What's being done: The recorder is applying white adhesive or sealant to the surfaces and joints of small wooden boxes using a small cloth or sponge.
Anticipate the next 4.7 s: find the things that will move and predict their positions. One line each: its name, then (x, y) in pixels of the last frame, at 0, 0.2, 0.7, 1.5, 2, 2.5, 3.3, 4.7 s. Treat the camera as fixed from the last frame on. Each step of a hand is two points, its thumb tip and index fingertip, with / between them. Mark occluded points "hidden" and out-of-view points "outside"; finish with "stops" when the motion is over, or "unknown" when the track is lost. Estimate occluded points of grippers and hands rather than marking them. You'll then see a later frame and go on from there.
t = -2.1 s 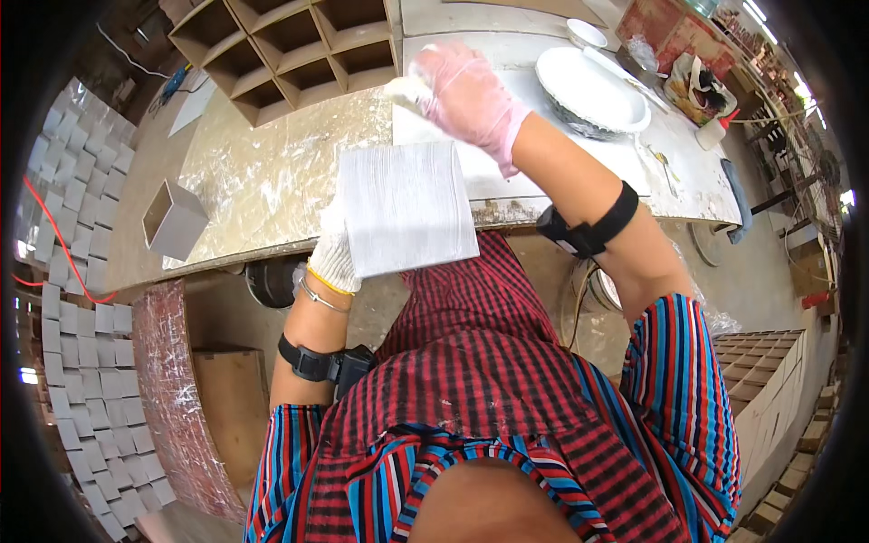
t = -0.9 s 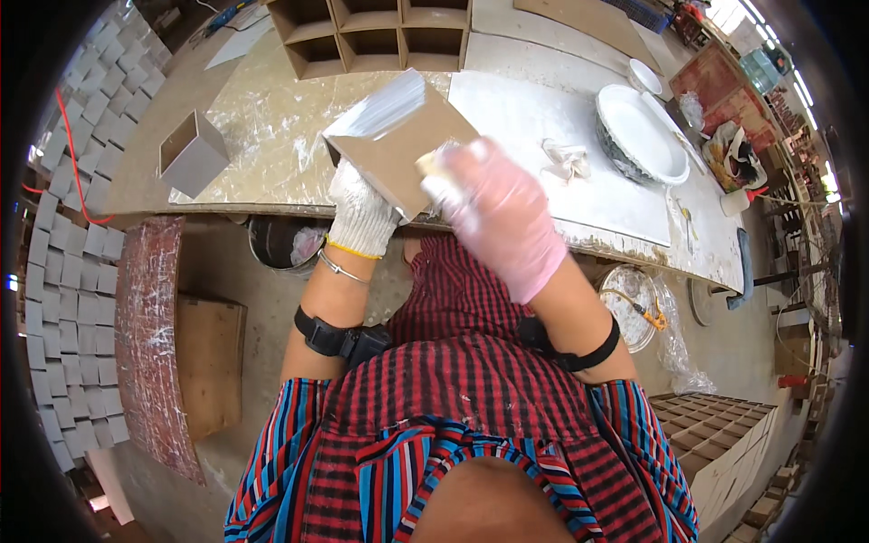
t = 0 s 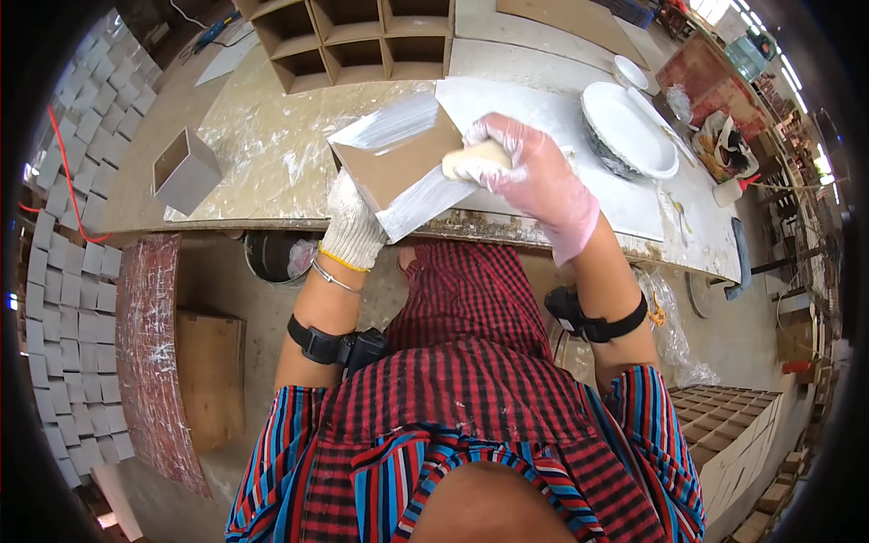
white-coated wooden box: (405, 163) (418, 173) (411, 170) (444, 191) (445, 195) (426, 179) (439, 197) hidden
yellow sponge: (471, 162) (469, 121) (473, 173) (422, 105) (403, 112) (424, 202) (462, 76) hidden
left hand: (341, 143)/(397, 120) (359, 141)/(402, 130) (356, 148)/(406, 136) (404, 154)/(432, 145) (410, 162)/(429, 150) (398, 157)/(425, 144) (385, 155)/(416, 148) unknown
right hand: (469, 164)/(471, 138) (461, 133)/(466, 107) (475, 178)/(464, 143) (429, 120)/(431, 84) (414, 140)/(412, 95) (424, 235)/(423, 196) (458, 89)/(481, 67) (379, 213)/(371, 177)

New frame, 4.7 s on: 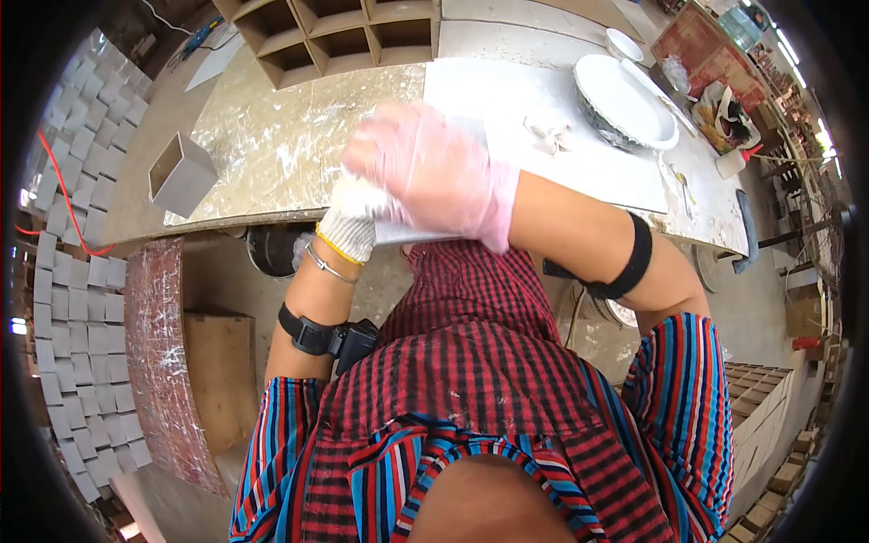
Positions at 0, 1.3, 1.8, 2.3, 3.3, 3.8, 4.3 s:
white-coated wooden box: hidden (435, 190) (391, 164) (402, 182) (397, 196) (427, 208) (426, 205)
yellow sponge: hidden (481, 38) (385, 167) (390, 179) (483, 83) (435, 73) (439, 60)
right hand: (370, 196)/(359, 161) (467, 49)/(469, 27) (392, 183)/(379, 132) (390, 189)/(403, 134) (469, 53)/(471, 60) (436, 94)/(443, 60) (436, 63)/(444, 42)

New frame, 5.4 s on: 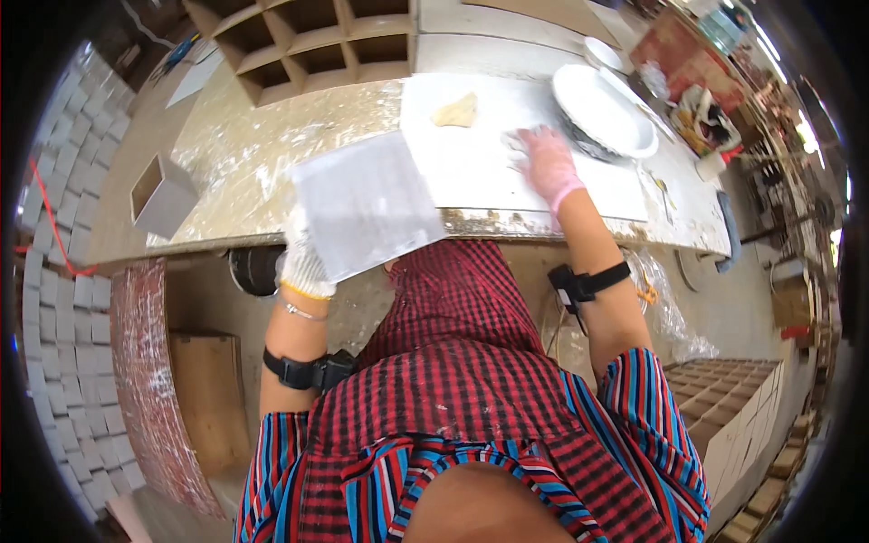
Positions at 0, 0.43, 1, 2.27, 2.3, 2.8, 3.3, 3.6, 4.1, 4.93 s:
white-coated wooden box: (368, 205) (395, 206) (401, 216) (347, 171) (347, 173) (349, 172) (343, 168) (318, 136) (385, 179) (384, 185)
white cloth: (521, 149) (394, 153) (352, 160) (443, 178) (434, 163) (436, 168) (392, 285) (489, 195) (478, 166) (445, 180)
left hand: (293, 194)/(335, 173) (330, 174)/(370, 162) (332, 166)/(368, 145) (280, 161)/(313, 132) (281, 159)/(316, 130) (284, 150)/(327, 127) (290, 154)/(324, 130) (333, 183)/(329, 150) (372, 196)/(375, 160) (325, 177)/(371, 153)
right hand: (521, 155)/(522, 124) (409, 165)/(402, 133) (381, 170)/(363, 138) (449, 207)/(430, 182) (448, 190)/(428, 166) (443, 212)/(435, 180) (416, 277)/(390, 270) (493, 187)/(476, 168) (487, 143)/(458, 116) (451, 187)/(446, 164)

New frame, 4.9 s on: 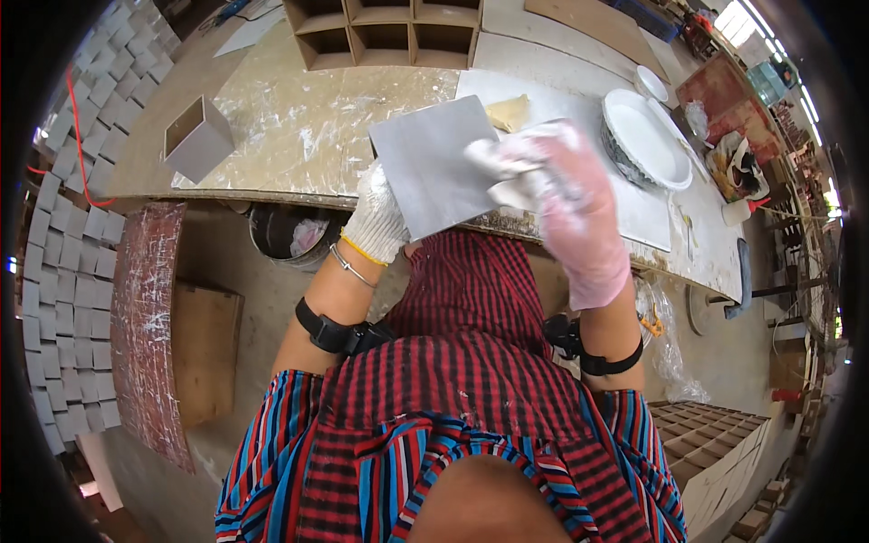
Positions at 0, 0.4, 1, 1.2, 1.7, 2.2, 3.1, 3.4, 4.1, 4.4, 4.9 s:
white-coated wooden box: (437, 166) (431, 158) (455, 202) (459, 212) (462, 203) (406, 142) (392, 179) (424, 196) (355, 148) (300, 131) (252, 85)
white cloth: (509, 168) (473, 266) (521, 80) (440, 146) (446, 122) (535, 165) (388, 165) (422, 76) (511, 161) (503, 177) (497, 192)
left hand: (380, 146)/(432, 131) (372, 133)/(406, 118) (402, 156)/(453, 152) (418, 159)/(458, 158) (421, 170)/(449, 158) (396, 167)/(401, 133) (421, 217)/(431, 158) (413, 248)/(430, 201) (375, 201)/(398, 158) (327, 149)/(318, 140) (268, 56)/(251, 74)
right hand: (516, 174)/(516, 152) (494, 261)/(469, 252) (522, 92)/(510, 71) (464, 152)/(438, 125) (449, 137)/(447, 95) (542, 150)/(522, 138) (401, 181)/(372, 172) (431, 96)/(407, 64) (510, 163)/(500, 140) (504, 178)/(495, 158) (496, 190)/(488, 176)

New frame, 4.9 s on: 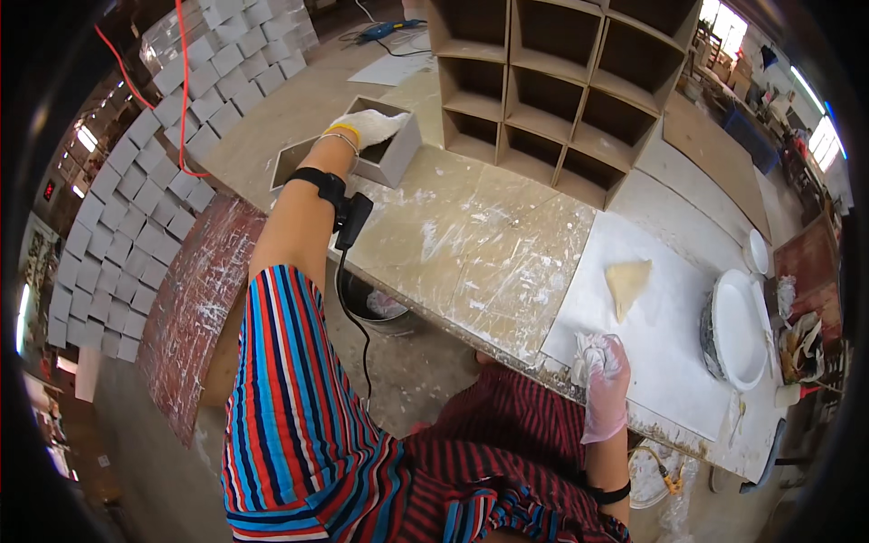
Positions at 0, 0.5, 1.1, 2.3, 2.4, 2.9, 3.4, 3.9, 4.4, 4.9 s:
white-coated wooden box: (382, 141) (383, 122) stops
white-coated wooden box: (291, 166) (291, 166) (321, 170) hidden hidden hidden hidden (334, 162) stops
white cloth: (591, 358) (586, 367) (584, 364) (698, 348) (668, 350) (743, 341) (740, 346) (751, 374) (646, 300) (632, 311)
brown wooden box: hidden hidden hidden hidden hidden (653, 0) (676, 154) (630, 358) (602, 334) (604, 338)
left hand: (406, 119)/(383, 128) (367, 84)/(356, 89) (336, 168)/(327, 163) (725, 33)/outside (743, 50)/(686, 11) (684, 1)/outside unknown
right hand: (590, 356)/(589, 339) (582, 361)/(584, 350) (585, 355)/(583, 347) (689, 351)/(705, 336) (669, 358)/(680, 343) (743, 349)/(745, 327) (736, 350)/(736, 332) (749, 370)/(754, 349) (644, 305)/(657, 287) (623, 325)/(626, 298)

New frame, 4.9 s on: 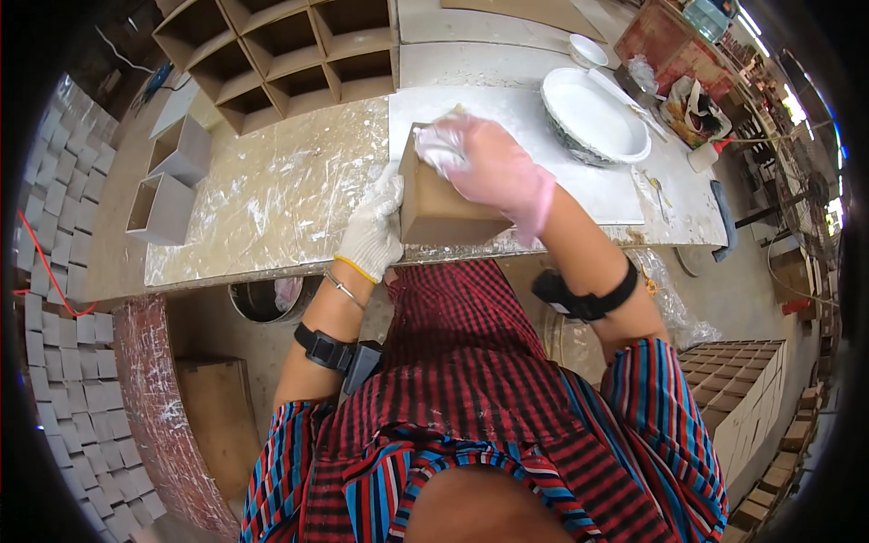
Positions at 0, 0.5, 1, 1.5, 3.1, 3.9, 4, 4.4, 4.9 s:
white cloth: (440, 147) (454, 191) (516, 216) (534, 228) (502, 167) (433, 227) (435, 190) (518, 145) (539, 170)
brown wooden box: (451, 190) (456, 181) (465, 189) (482, 202) (459, 186) (464, 185) (462, 186) (465, 185) (458, 187)
left hand: (394, 181)/(404, 167) (398, 176)/(404, 156) (412, 155)/(421, 151) (436, 160)/(424, 140) (381, 170)/(394, 163) (394, 165)/(406, 168) (392, 164)/(404, 170) (395, 159)/(410, 164) (389, 160)/(405, 161)
right hand: (437, 163)/(429, 140) (466, 207)/(438, 173) (517, 222)/(505, 204) (546, 230)/(536, 218) (479, 182)/(486, 157) (457, 233)/(432, 222) (460, 215)/(435, 202) (525, 152)/(510, 139) (546, 182)/(528, 163)

